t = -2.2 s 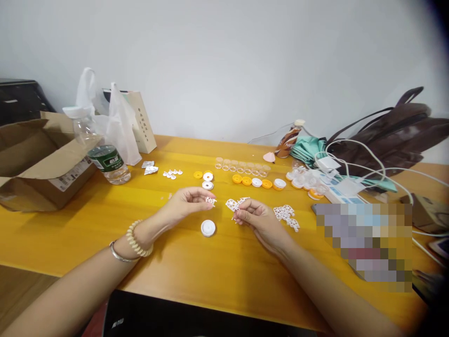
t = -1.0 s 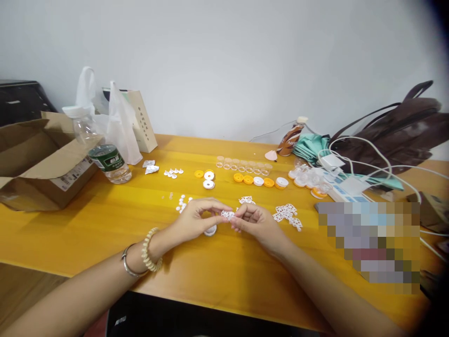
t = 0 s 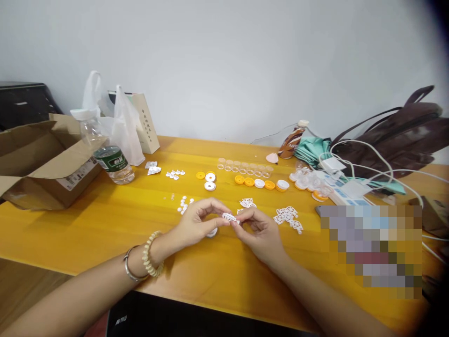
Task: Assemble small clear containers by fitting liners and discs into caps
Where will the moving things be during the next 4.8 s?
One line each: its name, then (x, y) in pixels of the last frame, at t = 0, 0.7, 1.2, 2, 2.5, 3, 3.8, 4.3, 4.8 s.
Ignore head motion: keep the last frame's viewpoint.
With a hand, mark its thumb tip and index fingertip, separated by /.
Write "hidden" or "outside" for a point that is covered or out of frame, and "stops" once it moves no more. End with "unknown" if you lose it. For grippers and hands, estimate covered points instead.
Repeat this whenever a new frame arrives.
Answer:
white perforated plastic holder: (229, 217) (226, 217) (228, 216) (208, 216) (210, 224) (211, 226) (224, 214) stops
white perforated plastic flap: (232, 218) (228, 218) (228, 217) (208, 216) (210, 224) (211, 226) (224, 214) stops
teal cap with white liner: (212, 232) (212, 232) (212, 232) (212, 232) (209, 230) (210, 230) (222, 219) (226, 217) (222, 218)
small clear plastic cup: (221, 164) (221, 164) (221, 164) (221, 164) (221, 164) (221, 164) (221, 164) (220, 161) (217, 203)
left hand: (229, 221)/(227, 213) (228, 219)/(225, 213) (229, 218)/(226, 214) (210, 218)/(213, 216) (212, 226)/(214, 226) (214, 228)/(215, 229) (215, 167)/(220, 160) (220, 158)/(220, 153) (214, 202)/(217, 192)
right hand: (232, 222)/(236, 223) (229, 227)/(233, 226) (232, 220)/(233, 227) (211, 241)/(215, 219) (212, 237)/(216, 220) (213, 236)/(213, 222) (218, 228)/(222, 216) (221, 225)/(222, 214) (221, 225)/(219, 213)

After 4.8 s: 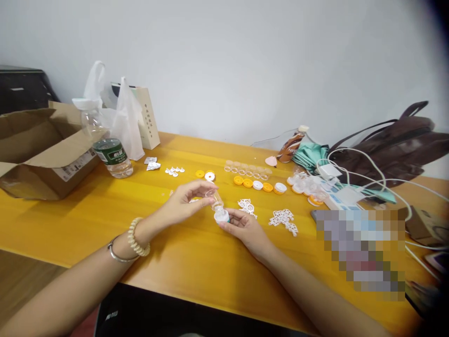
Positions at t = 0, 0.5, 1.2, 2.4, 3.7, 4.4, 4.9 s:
small clear plastic cup: (217, 201) (220, 209) (221, 212) (221, 215) (218, 214) (222, 211) (221, 215)
left hand: (214, 200)/(217, 191) (220, 211)/(222, 202) (219, 213)/(222, 204) (220, 216)/(221, 207) (224, 218)/(210, 214) (218, 212)/(223, 201) (218, 213)/(224, 204)
right hand: (220, 223)/(217, 211) (221, 225)/(217, 212) (222, 227)/(216, 219) (221, 228)/(218, 216) (221, 226)/(219, 214) (222, 223)/(219, 210) (224, 224)/(218, 221)

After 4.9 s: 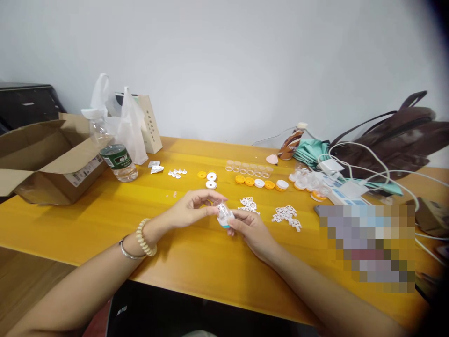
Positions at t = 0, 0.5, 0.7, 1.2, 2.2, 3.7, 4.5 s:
left hand: (220, 210)/(226, 201) (220, 212)/(225, 185) (224, 210)/(224, 202) (221, 207)/(221, 195) (219, 211)/(221, 204) (217, 215)/(225, 196) (217, 215)/(225, 207)

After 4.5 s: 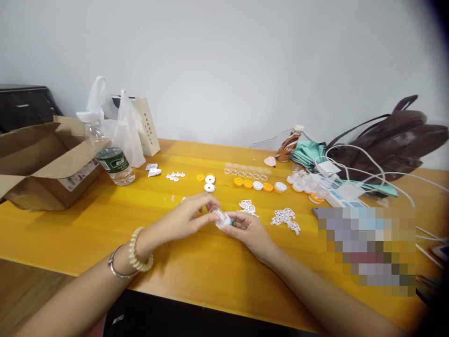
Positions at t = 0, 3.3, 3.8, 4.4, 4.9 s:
teal cap with white liner: (225, 222) hidden hidden (303, 195) (303, 195)
small clear plastic cup: (220, 216) hidden hidden (304, 189) (304, 189)

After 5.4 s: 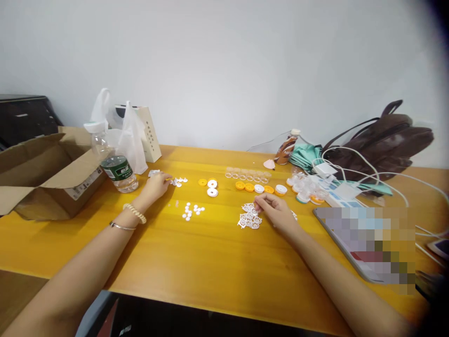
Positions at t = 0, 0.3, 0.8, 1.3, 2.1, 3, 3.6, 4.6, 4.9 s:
small white stemmed gear: (172, 182) (182, 183) (220, 231) (219, 229) hidden hidden hidden hidden hidden
white disc with center hole: (212, 183) (212, 183) (212, 183) (213, 183) (223, 231) stops
tiny clear tube: (177, 203) (177, 203) (177, 203) (177, 203) (177, 203) (175, 204) (221, 227) stops
left hand: (170, 182)/(173, 181) (184, 184)/(183, 187) (223, 226)/(220, 224) (210, 194)/(208, 196) (215, 230)/(220, 228) (169, 205)/(169, 206) (221, 228)/(221, 230) (215, 239)/(223, 233) (215, 240)/(222, 235)
right hand: (255, 198)/(257, 205) (256, 198)/(257, 205) (253, 201)/(254, 208) (252, 202)/(254, 209) (246, 208)/(248, 216) (237, 226)/(235, 223) (225, 239)/(223, 227) (225, 238)/(222, 231) (225, 239)/(222, 232)

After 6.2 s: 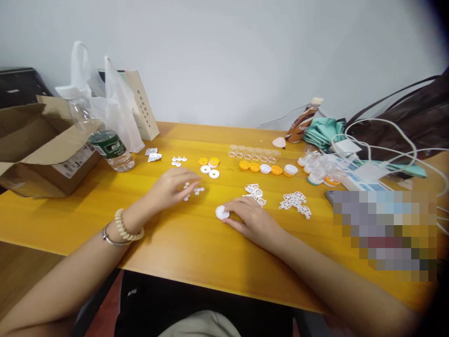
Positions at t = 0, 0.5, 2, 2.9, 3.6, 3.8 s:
tiny white gear: hidden (189, 183) (219, 217) hidden hidden hidden
tiny white gear: hidden hidden hidden (189, 190) (192, 193) (208, 208)
left hand: (196, 186)/(201, 182) (185, 184)/(191, 184) (215, 221)/(218, 223) (188, 191)/(188, 191) (193, 198)/(194, 199) (206, 210)/(209, 211)
right hand: (226, 219)/(224, 213) (225, 219)/(220, 206) (223, 228)/(220, 217) (224, 234)/(222, 207) (228, 225)/(220, 210) (226, 226)/(220, 210)

